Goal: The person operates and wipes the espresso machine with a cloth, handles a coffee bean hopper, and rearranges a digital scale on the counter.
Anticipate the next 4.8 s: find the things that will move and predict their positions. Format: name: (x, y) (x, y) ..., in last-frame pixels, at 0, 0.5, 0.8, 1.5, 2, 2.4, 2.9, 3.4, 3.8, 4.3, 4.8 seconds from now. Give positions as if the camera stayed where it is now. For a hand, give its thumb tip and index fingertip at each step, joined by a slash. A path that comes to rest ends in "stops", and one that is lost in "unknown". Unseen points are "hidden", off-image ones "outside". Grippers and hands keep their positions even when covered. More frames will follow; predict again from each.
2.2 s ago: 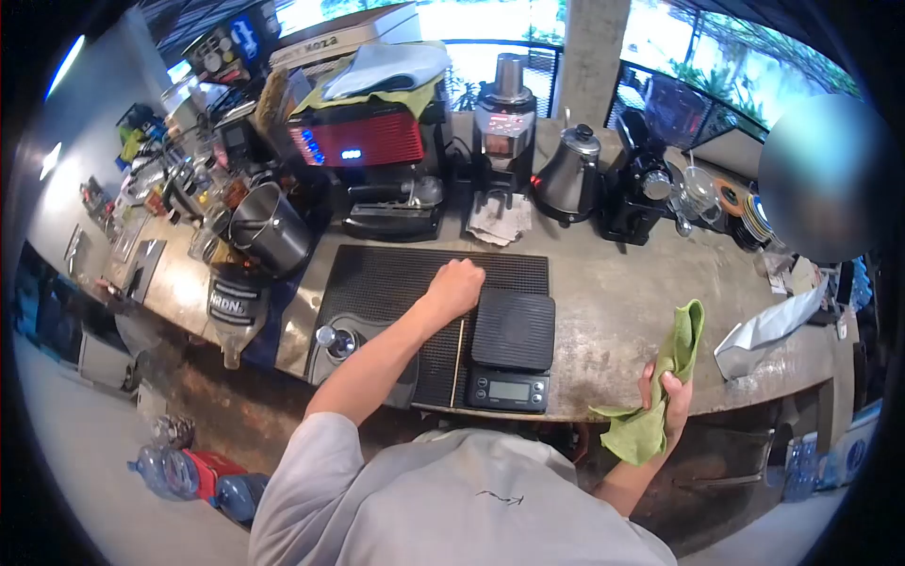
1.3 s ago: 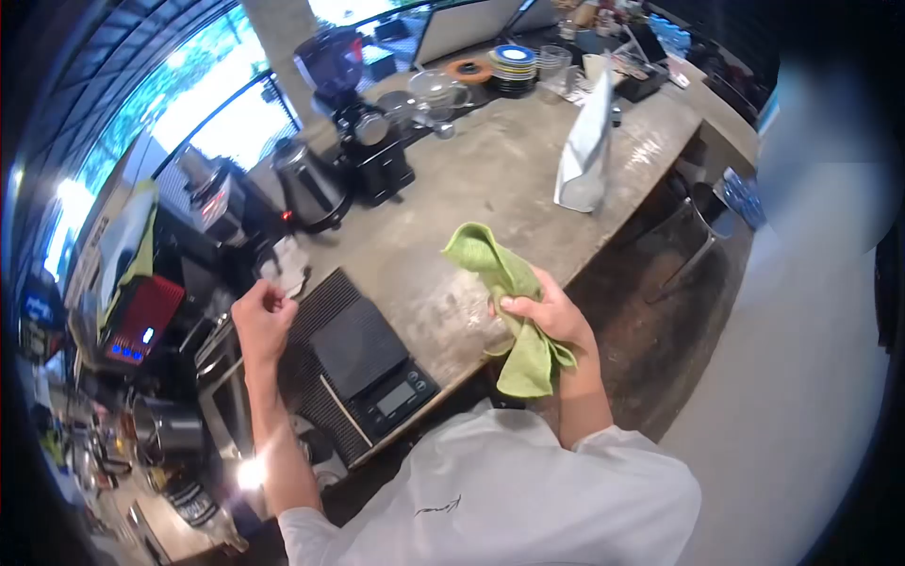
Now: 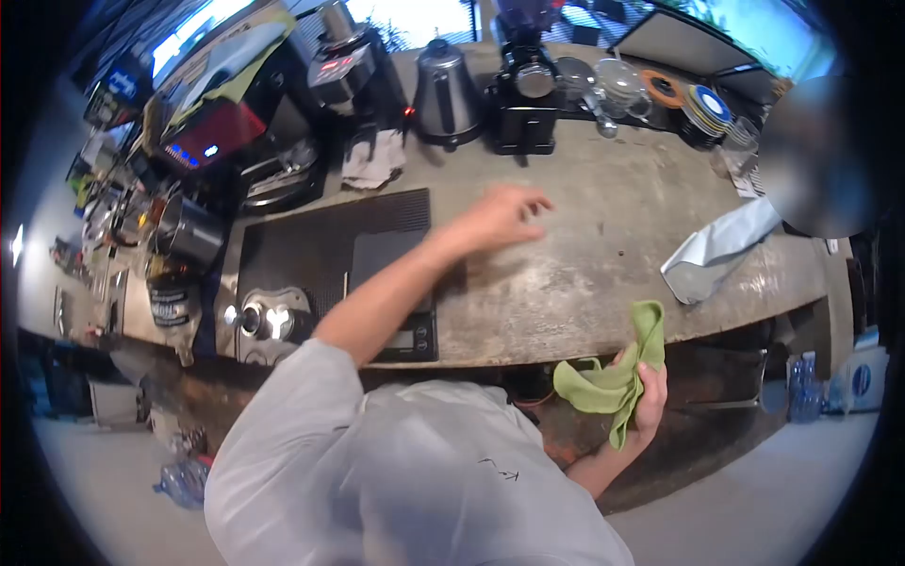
green cleaning cloth: (619, 379) (454, 338) (466, 332) (452, 334) (451, 336) (460, 328) (514, 289) stops
clear bean hopper with stickers: (171, 308) (171, 308) (171, 308) (171, 308) (171, 308) (171, 308) (173, 312) (181, 307) (179, 325) (173, 382) (180, 326)
round black hopper lid: (171, 280) (171, 280) (171, 280) (171, 280) (170, 281) (169, 282) (168, 283) (177, 278) (174, 294) (159, 346) (193, 299)
portafilter with black handle: (283, 164) (283, 164) (283, 164) (283, 164) (283, 164) (283, 164) (283, 164) (283, 164) (283, 164) (283, 166) (233, 213)
left hand: (538, 229)/(546, 205) (367, 293)/(351, 288) (383, 288)/(370, 286) (360, 294)/(345, 281) (359, 297)/(347, 291) (349, 303)/(336, 280) (177, 357)/(158, 354) (195, 343)/(178, 341) (190, 361)/(175, 360) (191, 391)/(173, 381) (172, 341)/(166, 326)
right hand: (646, 359)/(634, 333) (420, 297)/(434, 271) (432, 291)/(444, 263) (412, 305)/(428, 269) (415, 307)/(434, 271) (445, 297)/(446, 260) (529, 253)/(556, 217) (291, 329)/(282, 294) (255, 280)/(250, 257) (247, 196)/(264, 161) (223, 223)/(229, 204)

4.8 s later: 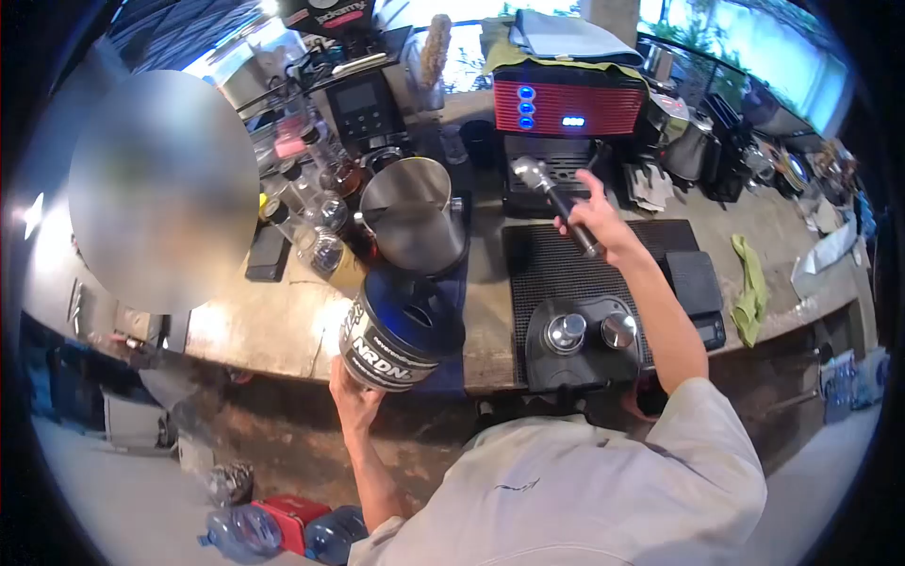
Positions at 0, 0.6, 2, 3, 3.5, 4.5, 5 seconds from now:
clear bean hopper with stickers: (389, 351) (392, 325) (438, 312) (438, 312) (438, 312) (374, 317) (346, 393)
round black hopper lid: (412, 313) (419, 292) (510, 276) stops
portafilter with black handle: (554, 202) (547, 192) (529, 179) (572, 179) (578, 174) (578, 174) hidden
left hand: (391, 373)/(361, 350) (371, 377)/(344, 341) (535, 83)/(528, 63) (559, 79)/(552, 58) (565, 88)/(554, 60) outside (269, 399)/(283, 385)
right hand: (567, 209)/(561, 191) (554, 173)/(552, 170) (526, 164)/(526, 155) (556, 152)/(548, 156) (618, 148)/(634, 137) (456, 333)/(425, 298) (393, 413)/(352, 352)

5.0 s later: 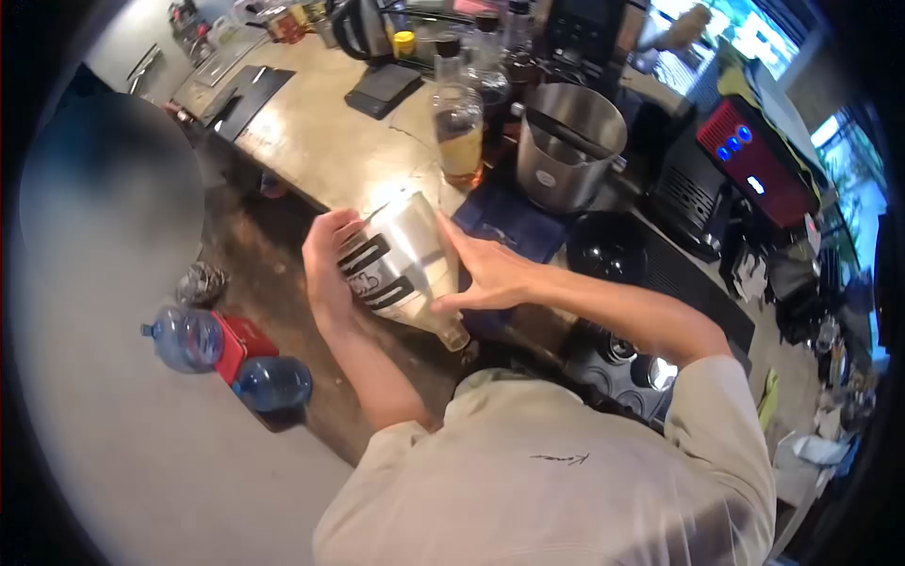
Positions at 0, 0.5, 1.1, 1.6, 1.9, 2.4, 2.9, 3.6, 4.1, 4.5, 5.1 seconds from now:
green cleaning cloth: (768, 399) (768, 399) (768, 399) (768, 399) (768, 399) (768, 399) (768, 399) (807, 408) (778, 277) (774, 312) (755, 282)
clear bean hopper with stickers: (400, 266) (368, 178) (376, 148) stops
round black hopper lid: (608, 250) (608, 250) (608, 250) (608, 250) (608, 250) (608, 250) (609, 257) (652, 241) (700, 237) (690, 228) (669, 234)
left hand: (313, 228)/(333, 220) (316, 148)/(335, 134) (309, 171)/(312, 162) (725, 234)/(707, 228) (731, 214)/(726, 220) (732, 210)/(721, 217) (622, 229)/(630, 216) (623, 190)/(641, 195) (675, 208)/(684, 211) (665, 192)/(671, 197) (634, 198)/(641, 200)
right hand: (442, 316)/(434, 228) (358, 176)/(382, 120) (450, 249)/(440, 194) (833, 221)/(825, 207) (814, 177)/(800, 169) (815, 178)/(795, 168) (788, 358)/(796, 353) (811, 427)/(812, 418) (808, 213)/(787, 204) (773, 256)/(767, 242) (719, 210)/(732, 165)

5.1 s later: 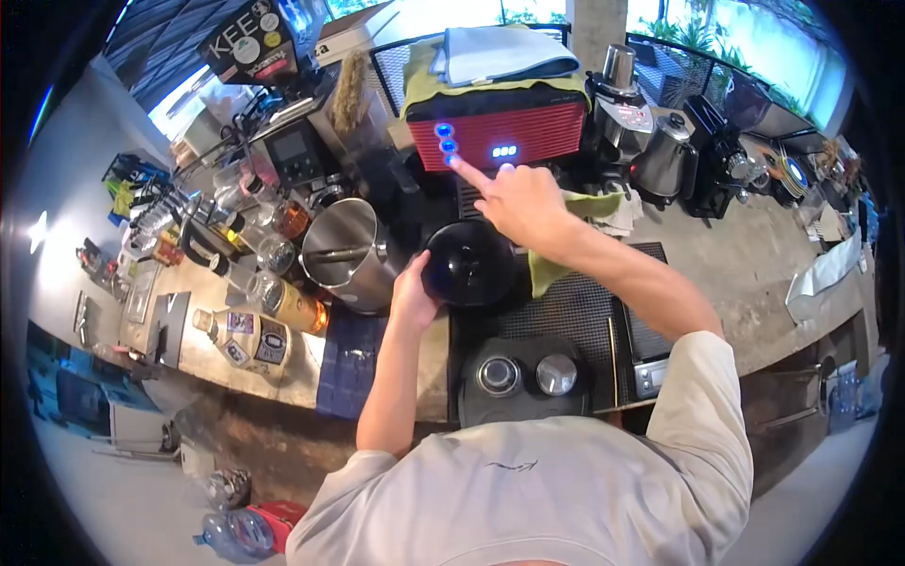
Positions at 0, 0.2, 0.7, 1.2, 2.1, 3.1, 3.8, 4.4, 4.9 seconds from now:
green cleaning cloth: (563, 241) (575, 256) (566, 210) (557, 209) (558, 214) (565, 209) (561, 206) (560, 208) (550, 216)
round black hopper lid: (468, 263) (479, 291) (489, 301) stops
left hand: (427, 256)/(441, 248) (435, 271)/(449, 267) (451, 157)/(416, 123) (447, 163)/(414, 122) (438, 161)/(410, 126) (440, 160)/(411, 127) (450, 197)/(439, 160) unknown
right hand: (481, 211)/(461, 163) (495, 217)/(478, 161) (545, 108)/(577, 98) (539, 115)/(568, 107) (535, 119)/(568, 108) (557, 114)/(569, 113) (557, 110)/(569, 113) (557, 112)/(569, 112) (561, 112)/(561, 107)

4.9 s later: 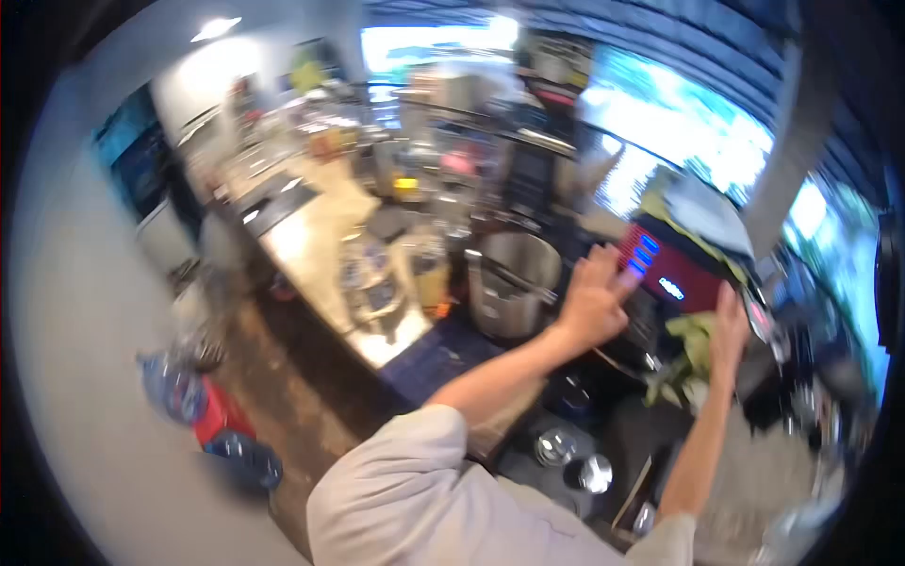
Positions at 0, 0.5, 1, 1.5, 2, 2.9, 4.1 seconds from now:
left hand: (616, 304)/(633, 267) (617, 312)/(632, 266) (610, 301)/(626, 260) (624, 306)/(631, 267) (623, 306)/(634, 265) (624, 291)/(631, 250) (638, 265)/(629, 236)

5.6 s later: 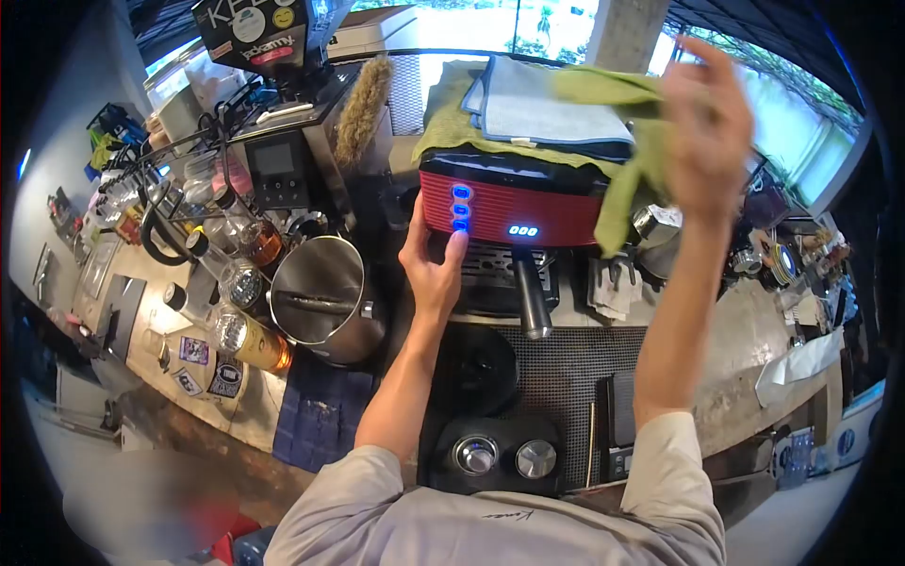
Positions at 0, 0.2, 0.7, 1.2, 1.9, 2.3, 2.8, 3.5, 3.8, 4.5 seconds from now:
green cleaning cloth: (632, 141) (579, 160) (574, 163) (579, 165) hidden hidden (578, 157) stops
left hand: (456, 225)/(426, 191) (459, 224)/(427, 190) (457, 224)/(427, 188) (453, 223)/(422, 196) (450, 224)/(422, 202) (453, 223)/(423, 203) (455, 221)/(423, 195) (458, 209)/(438, 180) stops
right hand: (666, 73)/(663, 48) (525, 117)/(551, 93) (520, 123)/(554, 100) (515, 124)/(550, 114) unknown

